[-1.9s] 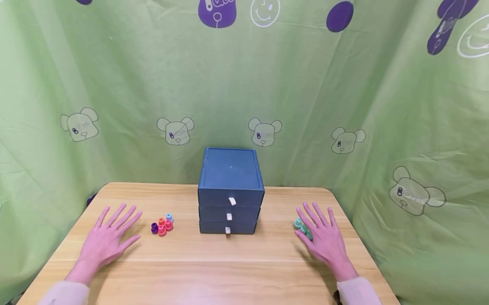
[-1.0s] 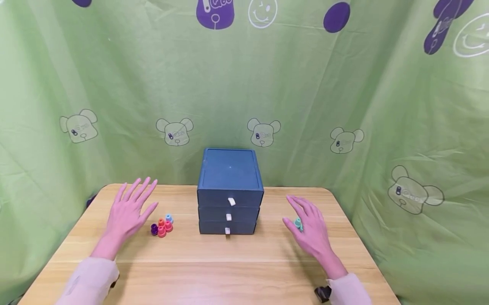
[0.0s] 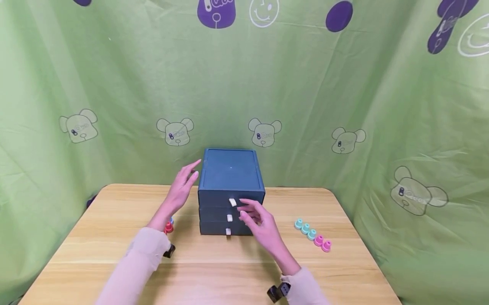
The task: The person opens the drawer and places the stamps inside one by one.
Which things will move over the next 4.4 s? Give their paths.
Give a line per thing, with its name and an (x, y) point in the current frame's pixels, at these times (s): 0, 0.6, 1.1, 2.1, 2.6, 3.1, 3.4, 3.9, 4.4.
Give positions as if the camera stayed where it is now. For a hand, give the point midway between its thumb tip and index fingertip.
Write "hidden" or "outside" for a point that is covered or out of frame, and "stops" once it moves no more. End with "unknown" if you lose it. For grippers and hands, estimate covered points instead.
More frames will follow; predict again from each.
blue drawer with white pull tab: (231, 199) (231, 199) (231, 199) (231, 199) (231, 203) (231, 210) (232, 214) (233, 222) (234, 230)
right hand: (252, 205) (243, 201) (243, 202) (243, 203) (243, 207) (243, 213) (244, 218) (245, 227) (245, 234)

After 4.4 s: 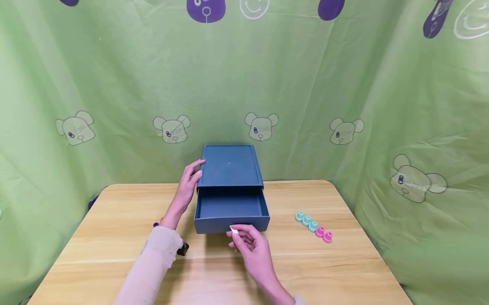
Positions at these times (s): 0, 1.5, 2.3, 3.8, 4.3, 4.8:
blue drawer with white pull tab: (232, 225) (233, 239) stops
right hand: (244, 229) (245, 243) (244, 245) (312, 216) (343, 209) (349, 223)

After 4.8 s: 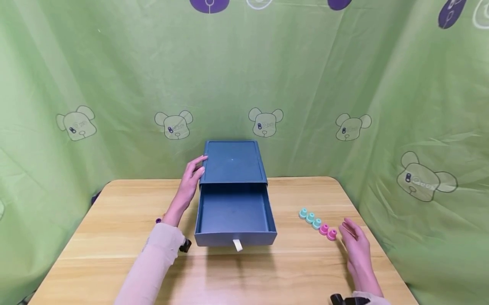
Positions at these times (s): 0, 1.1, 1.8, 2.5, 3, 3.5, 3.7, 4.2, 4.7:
pink stamp: (332, 235) (331, 233) (331, 234) (333, 221) (324, 211) (307, 197) (297, 193) (272, 186) (250, 185)
right hand: (353, 221) (342, 228) (345, 227) (346, 215) (337, 205) (320, 193) (311, 189) (287, 181) (264, 181)

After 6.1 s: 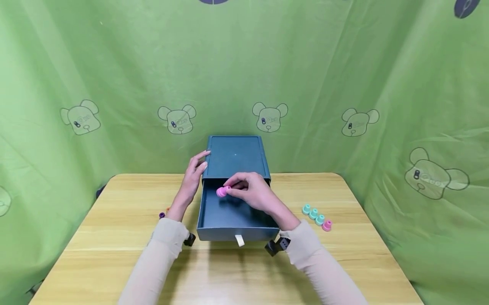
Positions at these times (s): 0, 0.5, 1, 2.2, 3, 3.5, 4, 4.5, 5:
pink stamp: (222, 191) (222, 195) (221, 200) (217, 203) stops
right hand: (237, 188) (236, 193) (235, 198) (242, 191) (311, 192) (334, 205) (336, 216) (334, 221) (336, 221)

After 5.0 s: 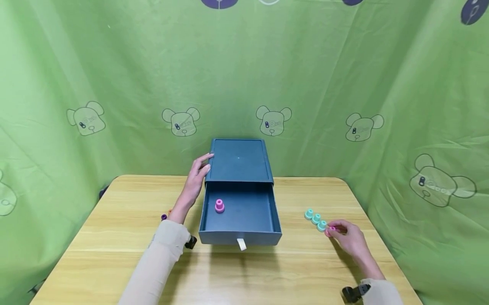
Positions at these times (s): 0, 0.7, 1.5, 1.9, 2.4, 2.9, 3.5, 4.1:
pink stamp: (331, 230) (333, 228) (326, 208) (316, 199) (295, 188) (268, 185) (247, 185) (237, 193)
right hand: (339, 226) (344, 221) (338, 202) (328, 192) (308, 183) (281, 180) (260, 180) (250, 189)

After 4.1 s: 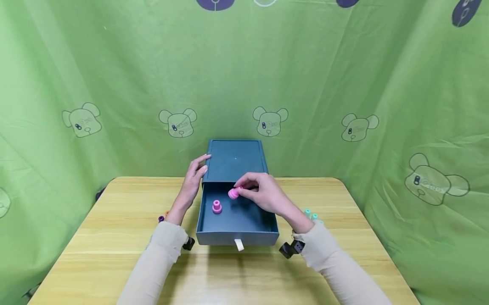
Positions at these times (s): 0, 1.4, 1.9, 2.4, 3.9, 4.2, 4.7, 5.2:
pink stamp: (235, 193) (229, 200) (232, 203) stops
right hand: (248, 189) (243, 198) (244, 198) (244, 198) (319, 198) (331, 205) (338, 216) (333, 223)

